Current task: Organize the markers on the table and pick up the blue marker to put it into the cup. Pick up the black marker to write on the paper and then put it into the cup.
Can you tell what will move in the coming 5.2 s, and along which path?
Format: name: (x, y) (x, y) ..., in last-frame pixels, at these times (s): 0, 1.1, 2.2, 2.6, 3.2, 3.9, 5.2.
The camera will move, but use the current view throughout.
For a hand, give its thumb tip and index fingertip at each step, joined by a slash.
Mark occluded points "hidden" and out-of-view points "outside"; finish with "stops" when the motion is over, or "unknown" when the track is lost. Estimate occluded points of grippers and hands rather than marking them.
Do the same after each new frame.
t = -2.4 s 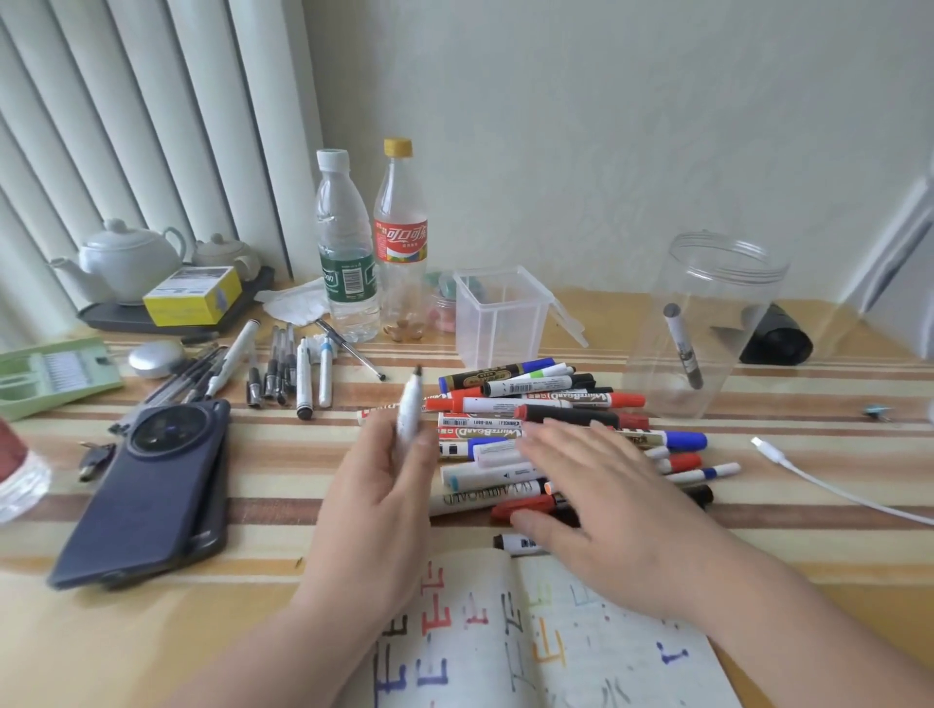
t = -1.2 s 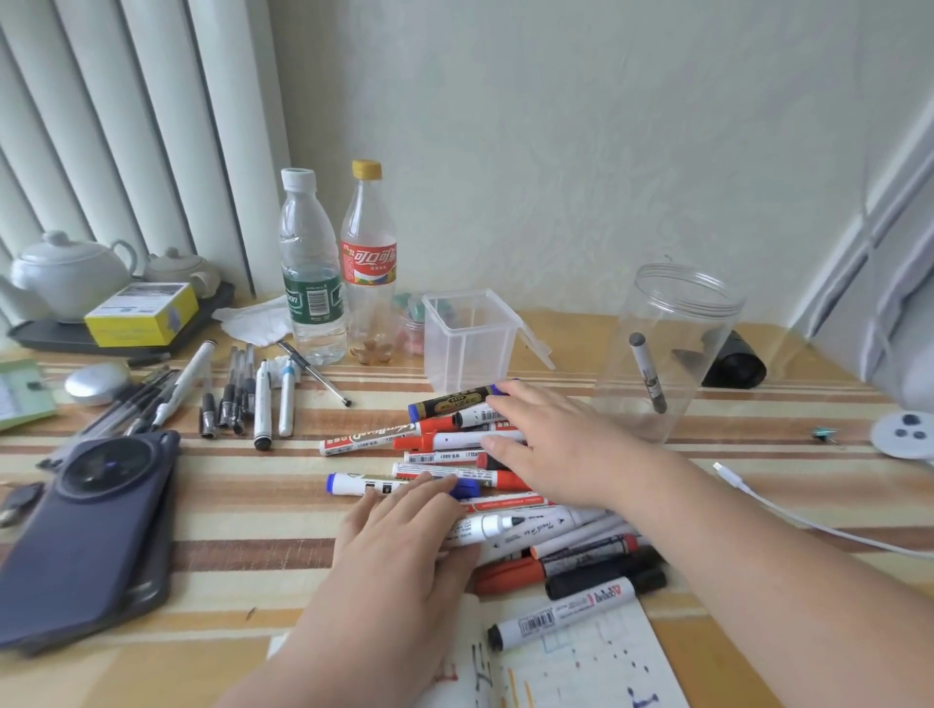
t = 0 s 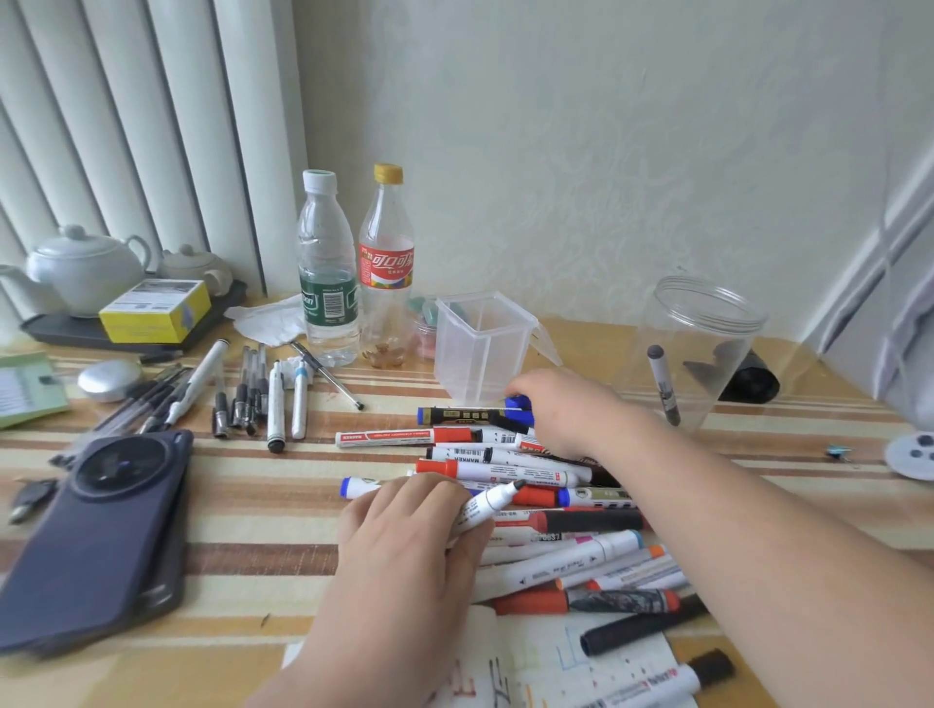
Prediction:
white marker with blue cap: (476, 511) (495, 501) (519, 548) (564, 485) (721, 299) (695, 416) (695, 416)
blue marker cap: (518, 407) (596, 487) (571, 507) (611, 424) (743, 241) (646, 412) (646, 412)
white marker with black cap: (649, 692) (649, 692) (649, 692) (649, 692) (649, 692) (639, 676) (668, 533)
all-black marker: (642, 625) (642, 625) (642, 625) (642, 625) (642, 625) (716, 660) outside
dark marker with red ends: (606, 600) (606, 600) (606, 600) (606, 600) (606, 600) (635, 616) (604, 583)
white marker with light blue band: (562, 562) (562, 562) (562, 562) (562, 562) (562, 562) (600, 580) (509, 537)
left hand: (479, 522)/(470, 527) (515, 540)/(518, 532) (557, 581)/(567, 569) (571, 634)/(542, 488) (562, 618)/(553, 627) outside/(577, 687) (517, 617)/(486, 548)
right hand: (556, 412)/(504, 392) (590, 501)/(573, 489) (558, 558)/(551, 571) (603, 479)/(586, 489) (738, 279)/(753, 297) (722, 438)/(731, 449) (644, 557)/(659, 567)

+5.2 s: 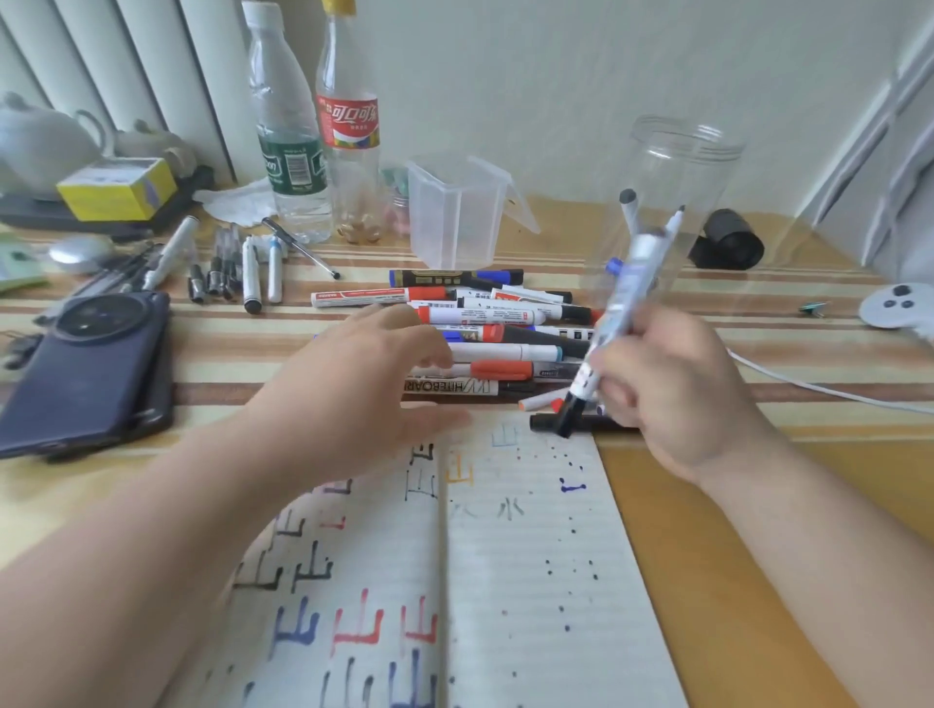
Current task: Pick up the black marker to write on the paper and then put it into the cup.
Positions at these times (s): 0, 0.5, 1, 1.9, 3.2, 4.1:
white marker with black cap: (613, 328) (576, 360) (583, 368) (646, 398) (644, 443) (642, 452)
left hand: (474, 415)/(450, 370) (532, 464)/(498, 415) (524, 396)/(512, 411) (505, 479)/(496, 412) (535, 606)/(531, 463) (536, 608)/(530, 462)
right hand: (592, 357)/(606, 366) (536, 364)/(543, 383) (513, 377)/(532, 389) (600, 408)/(596, 415) (566, 480)/(592, 482) (565, 496)/(584, 494)

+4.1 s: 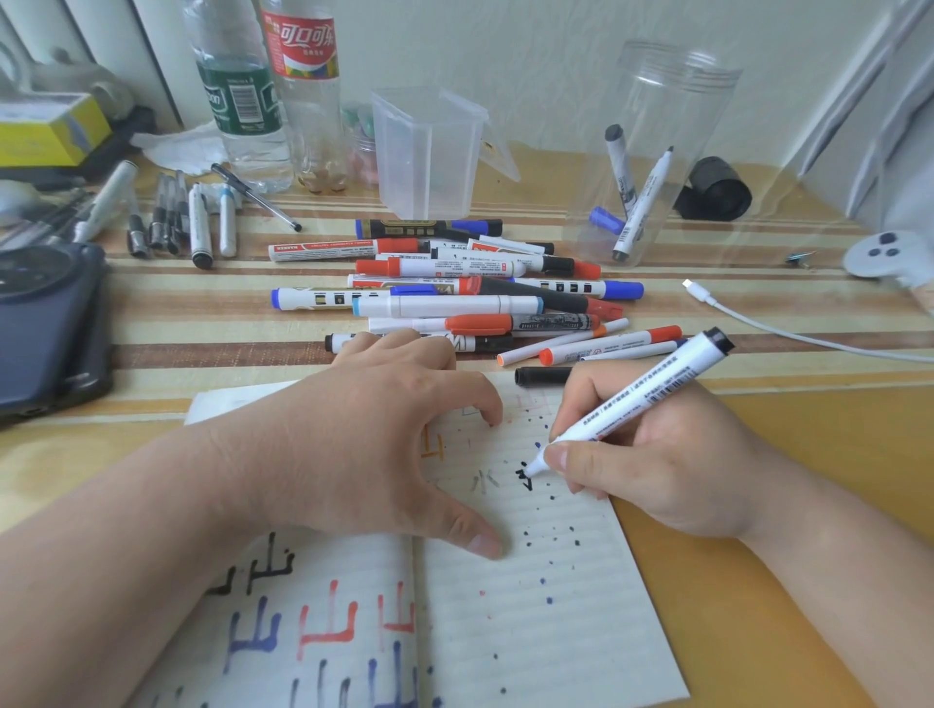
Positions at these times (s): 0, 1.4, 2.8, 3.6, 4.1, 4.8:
white marker with black cap: (630, 401) (680, 362) (567, 417) (704, 9) (623, 165) (623, 165)
all-black marker: (543, 377) (543, 377) (543, 377) (543, 377) (543, 377) (582, 371)
left hand: (517, 569)/(510, 419) (470, 384)/(531, 337) (530, 342)/(501, 420) (539, 368)/(492, 226) (531, 362)/(502, 246) (473, 352)/(477, 350)
right hand: (547, 452)/(567, 450) (616, 372)/(588, 358) (591, 372)/(567, 412) outside outside (601, 370)/(574, 365)

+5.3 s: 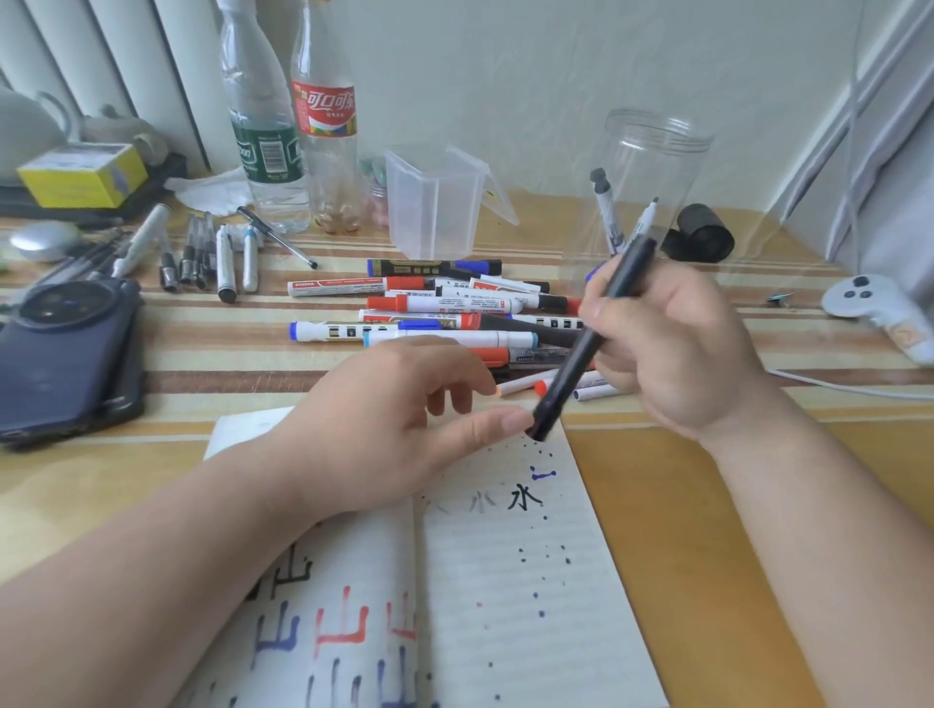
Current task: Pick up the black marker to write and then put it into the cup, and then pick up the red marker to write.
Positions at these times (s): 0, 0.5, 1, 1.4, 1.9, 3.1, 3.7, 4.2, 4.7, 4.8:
all-black marker: (591, 339) (529, 325) (521, 332) (727, 258) (655, 438) (634, 445) (641, 436) (639, 434) (648, 417) (643, 422)
left hand: (517, 409)/(494, 401) (488, 364)/(489, 374) (501, 359)/(501, 358) (476, 348)/(518, 332) (499, 373)/(542, 378) (500, 372)/(547, 378) (503, 373)/(547, 400) (510, 372)/(554, 407) (476, 415)/(528, 356) (479, 420)/(530, 352)
right hand: (581, 314)/(589, 322) (507, 323)/(505, 333) (518, 312)/(512, 329) (664, 217)/(724, 251) (587, 468)/(590, 462) (567, 469)/(581, 472) (575, 460)/(592, 467) (578, 468)/(598, 474) (585, 418)/(585, 401) (604, 412)/(575, 403)

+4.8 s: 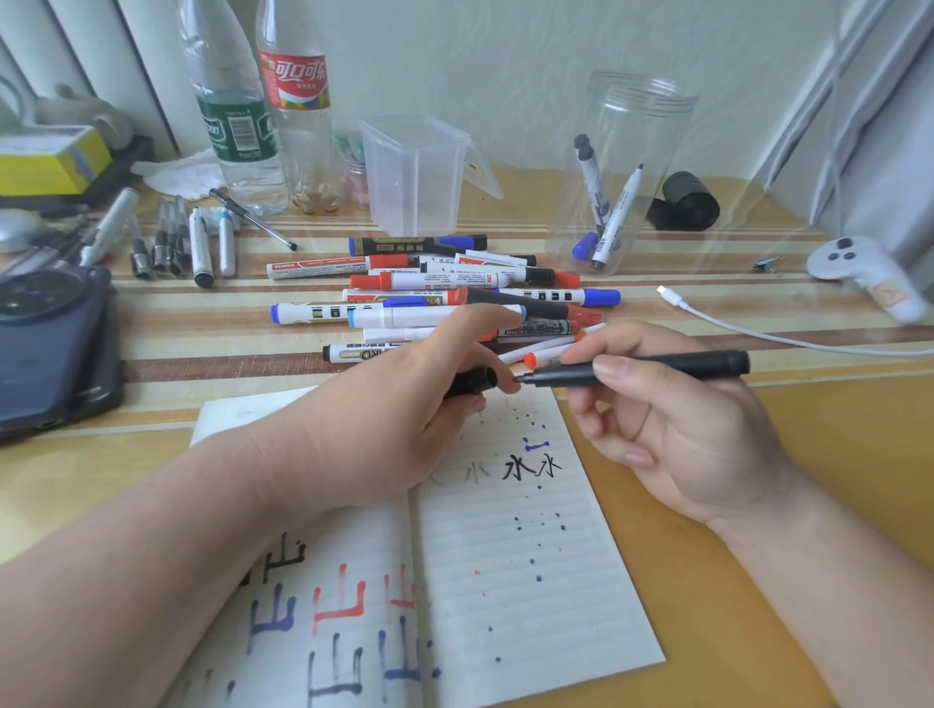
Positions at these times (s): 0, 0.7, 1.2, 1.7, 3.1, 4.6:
all-black marker: (635, 369) (585, 372) (525, 401) (506, 420) (652, 40) (604, 198)
dark marker with red ends: (540, 330) (540, 330) (540, 330) (540, 330) (540, 330) (500, 329)
black marker cap: (471, 381) (481, 379) (471, 401) (454, 418) hidden hidden
left hand: (470, 393)/(518, 321) (509, 398)/(500, 335) (502, 349)/(464, 387) (470, 309)/(464, 382) (461, 313)/(451, 310) (454, 398)/(400, 363)
right hand: (595, 376)/(565, 369) (574, 393)/(563, 368) (581, 382)/(564, 391) (556, 405)/(557, 420) outside (486, 340)/(490, 330)

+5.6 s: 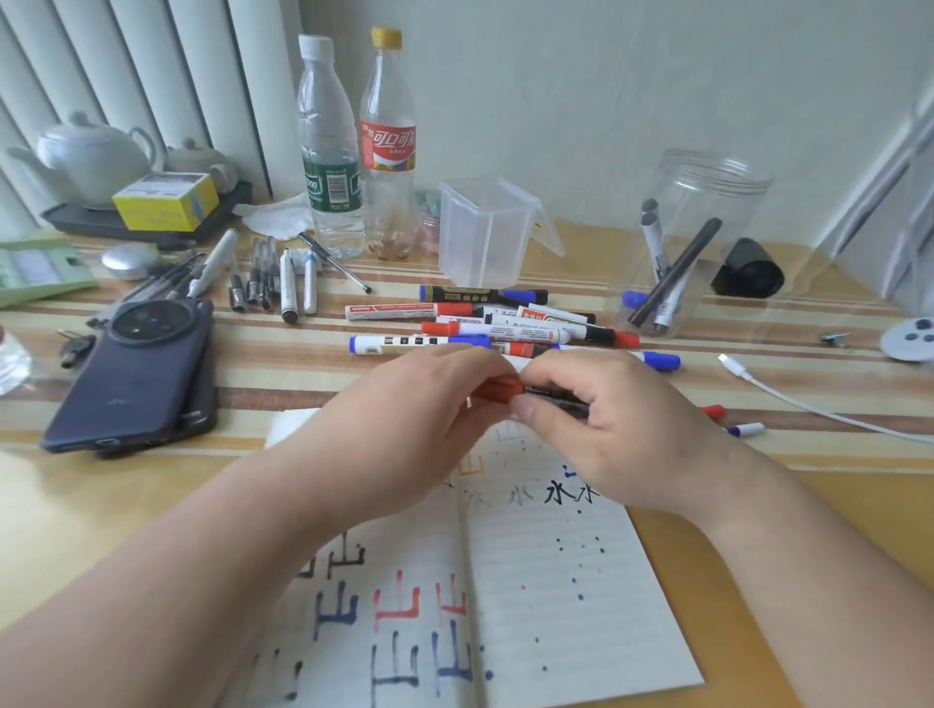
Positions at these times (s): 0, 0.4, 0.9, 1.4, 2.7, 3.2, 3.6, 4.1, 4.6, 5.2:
dark marker with red ends: (555, 400) (549, 397) (620, 344) (582, 453) (550, 482) (556, 487) (558, 477) (663, 406) (611, 419) (564, 420)
red marker cap: (496, 390) (498, 388) (492, 405) (480, 427) (484, 447) (484, 448) (475, 437) (492, 415) (488, 426) (474, 415)
left hand: (514, 404)/(516, 390) (490, 376)/(501, 385) (481, 384)/(491, 403) (490, 408)/(496, 414) (493, 428)/(509, 425) (492, 431)/(508, 426) (494, 434)/(507, 427) (513, 416)/(489, 398) (533, 441)/(532, 419) (535, 416)/(516, 424)
right hand: (516, 400)/(522, 415) (503, 399)/(502, 398) (610, 371)/(562, 329) (528, 489)/(533, 487) (502, 515)/(516, 518) (494, 515)/(515, 523) (508, 501)/(525, 512) (597, 412)/(601, 411) (557, 434)/(551, 423) (586, 380)/(588, 411)

